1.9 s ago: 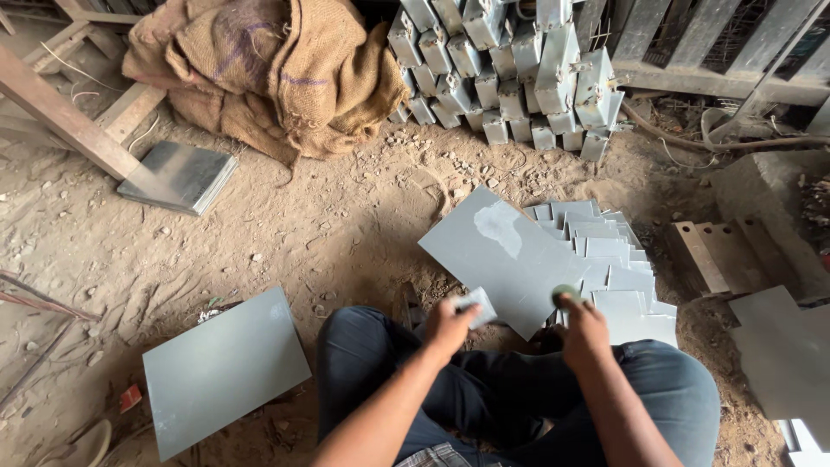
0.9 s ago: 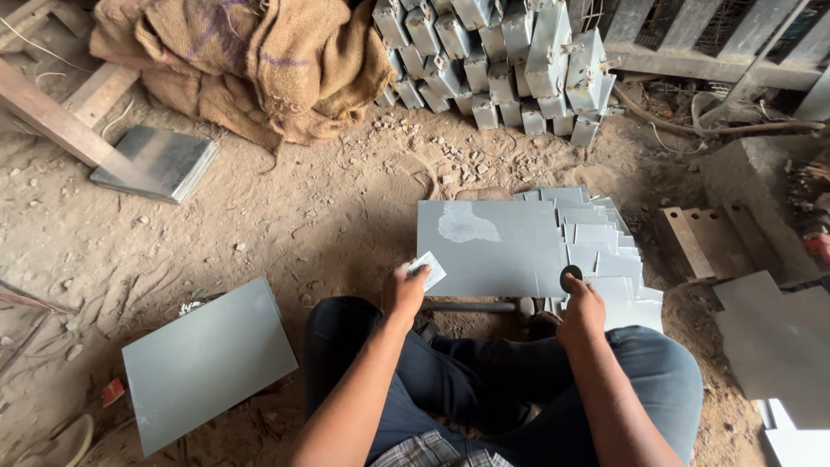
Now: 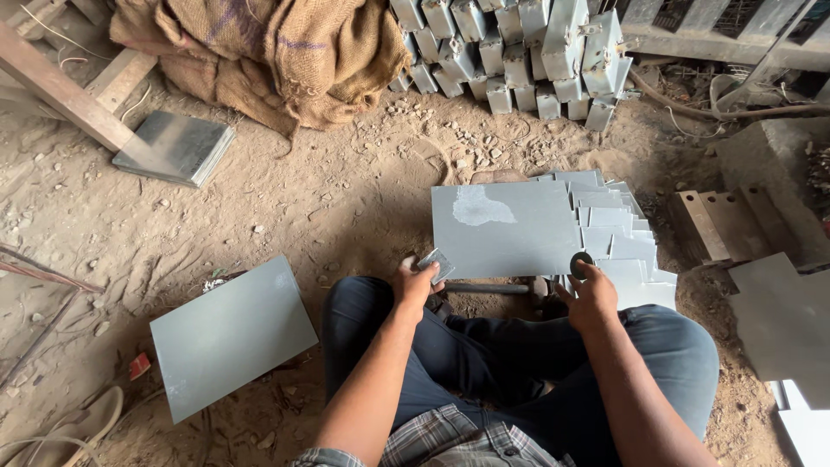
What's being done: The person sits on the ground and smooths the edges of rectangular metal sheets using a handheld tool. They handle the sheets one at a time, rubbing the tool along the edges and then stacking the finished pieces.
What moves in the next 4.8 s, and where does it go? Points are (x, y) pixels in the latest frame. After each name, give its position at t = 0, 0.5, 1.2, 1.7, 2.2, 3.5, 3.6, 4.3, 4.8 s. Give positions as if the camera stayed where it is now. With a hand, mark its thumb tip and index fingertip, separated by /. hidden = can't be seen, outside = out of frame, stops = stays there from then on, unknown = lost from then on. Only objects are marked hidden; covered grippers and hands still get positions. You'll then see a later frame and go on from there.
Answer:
small square metal piece: (436, 266) (439, 262) (451, 262) (460, 262) stops
dark round abrasive disc: (581, 265) (585, 261) (591, 260) (599, 261) stops
left hand: (435, 263)/(429, 258) (436, 260)/(436, 262) (457, 279)/(441, 277) (457, 279)/(448, 263) (461, 283)/(448, 243) (463, 286)/(443, 244) (464, 285)/(441, 250) (463, 280)/(448, 267) (461, 278)/(448, 271)
right hand: (581, 266)/(579, 261) (585, 262)/(584, 258) (591, 261)/(592, 256) (598, 263)/(597, 259) (599, 268)/(598, 263) stops

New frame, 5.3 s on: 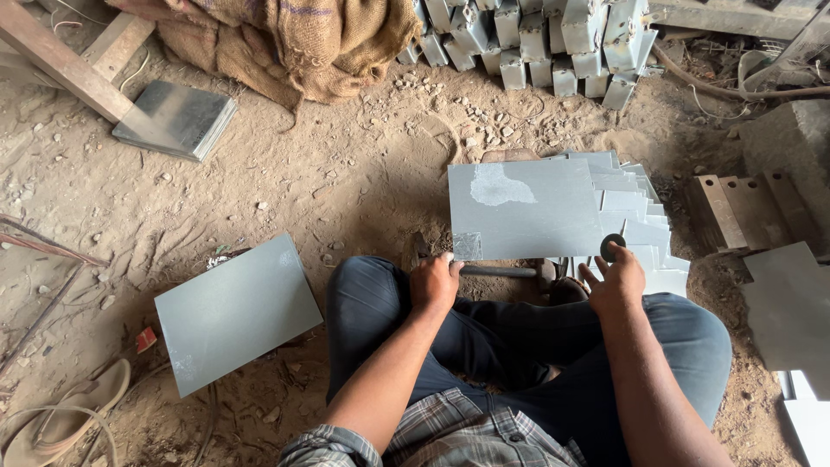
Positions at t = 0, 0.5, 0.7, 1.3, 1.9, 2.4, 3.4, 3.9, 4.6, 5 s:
large grey metal sheet with pale stain: (524, 209) (524, 209) (524, 209) (517, 207) (505, 202) (501, 200) stops
dark round abrasive disc: (612, 248) (613, 248) (613, 248) (547, 254) (505, 263) (482, 248) (482, 253) (481, 256) (475, 227) (476, 243)
left hand: (462, 262)/(452, 261) (460, 260)/(452, 263) (457, 261)/(450, 265) (463, 232)/(467, 242) (467, 237)/(476, 241) stops
right hand: (613, 249)/(612, 245) (614, 249)/(613, 244) (614, 247)/(614, 244) (543, 256)/(542, 255) (506, 261)/(505, 262) (478, 247)/(487, 244) (477, 248)/(488, 255) (476, 251)/(488, 259) (471, 225)/(484, 236) (472, 239)/(482, 247)

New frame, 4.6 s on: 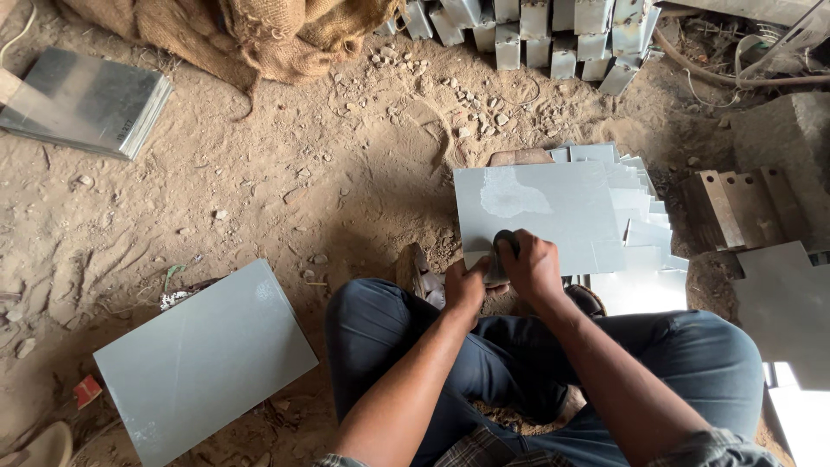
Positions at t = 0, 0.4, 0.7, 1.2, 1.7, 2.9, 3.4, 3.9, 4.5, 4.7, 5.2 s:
dark round abrasive disc: (506, 244) (509, 262) (510, 262) (519, 253) (509, 256) (470, 237) (462, 237) (453, 242) (506, 243) (504, 250) (513, 249)
right hand: (502, 243)/(515, 253) (505, 260)/(514, 266) (506, 260)/(517, 267) (514, 255)/(520, 249) (502, 257)/(504, 249) (463, 242)/(466, 235) (459, 242)/(462, 238) (454, 246)/(455, 240) (503, 239)/(515, 246) (502, 251)/(509, 262) (508, 247)/(519, 255)

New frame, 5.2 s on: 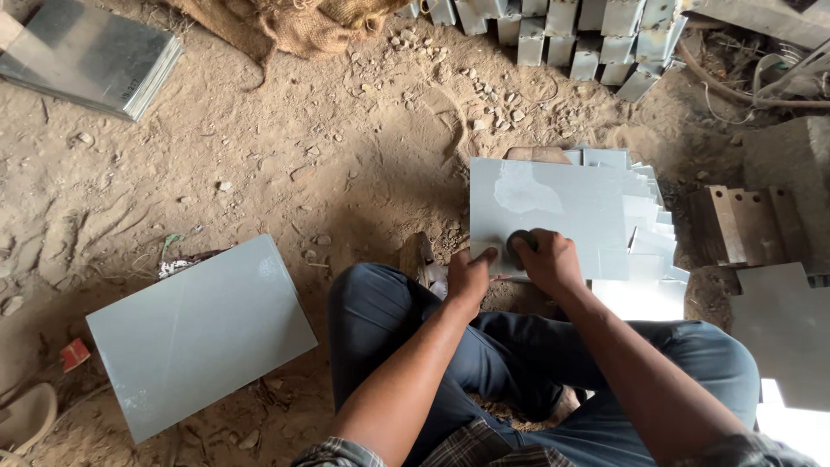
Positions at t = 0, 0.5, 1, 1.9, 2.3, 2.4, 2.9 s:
small square metal piece: (486, 257) (487, 256) (483, 256) (479, 255) (486, 250) (487, 253) (469, 248)
dark round abrasive disc: (521, 244) (519, 290) (497, 230) (550, 244) (555, 315) (554, 310) (582, 270)
left hand: (494, 250)/(500, 252) (493, 249)/(493, 265) (491, 248)/(494, 254) (488, 246)/(491, 246) (501, 250)/(491, 249) (499, 252)/(488, 250) (463, 241)/(465, 244)
right hand: (518, 242)/(527, 250) (512, 290)/(519, 294) (490, 232)/(495, 225) (538, 246)/(547, 242) (549, 316)/(548, 305) (553, 313)/(551, 301) (591, 270)/(579, 269)

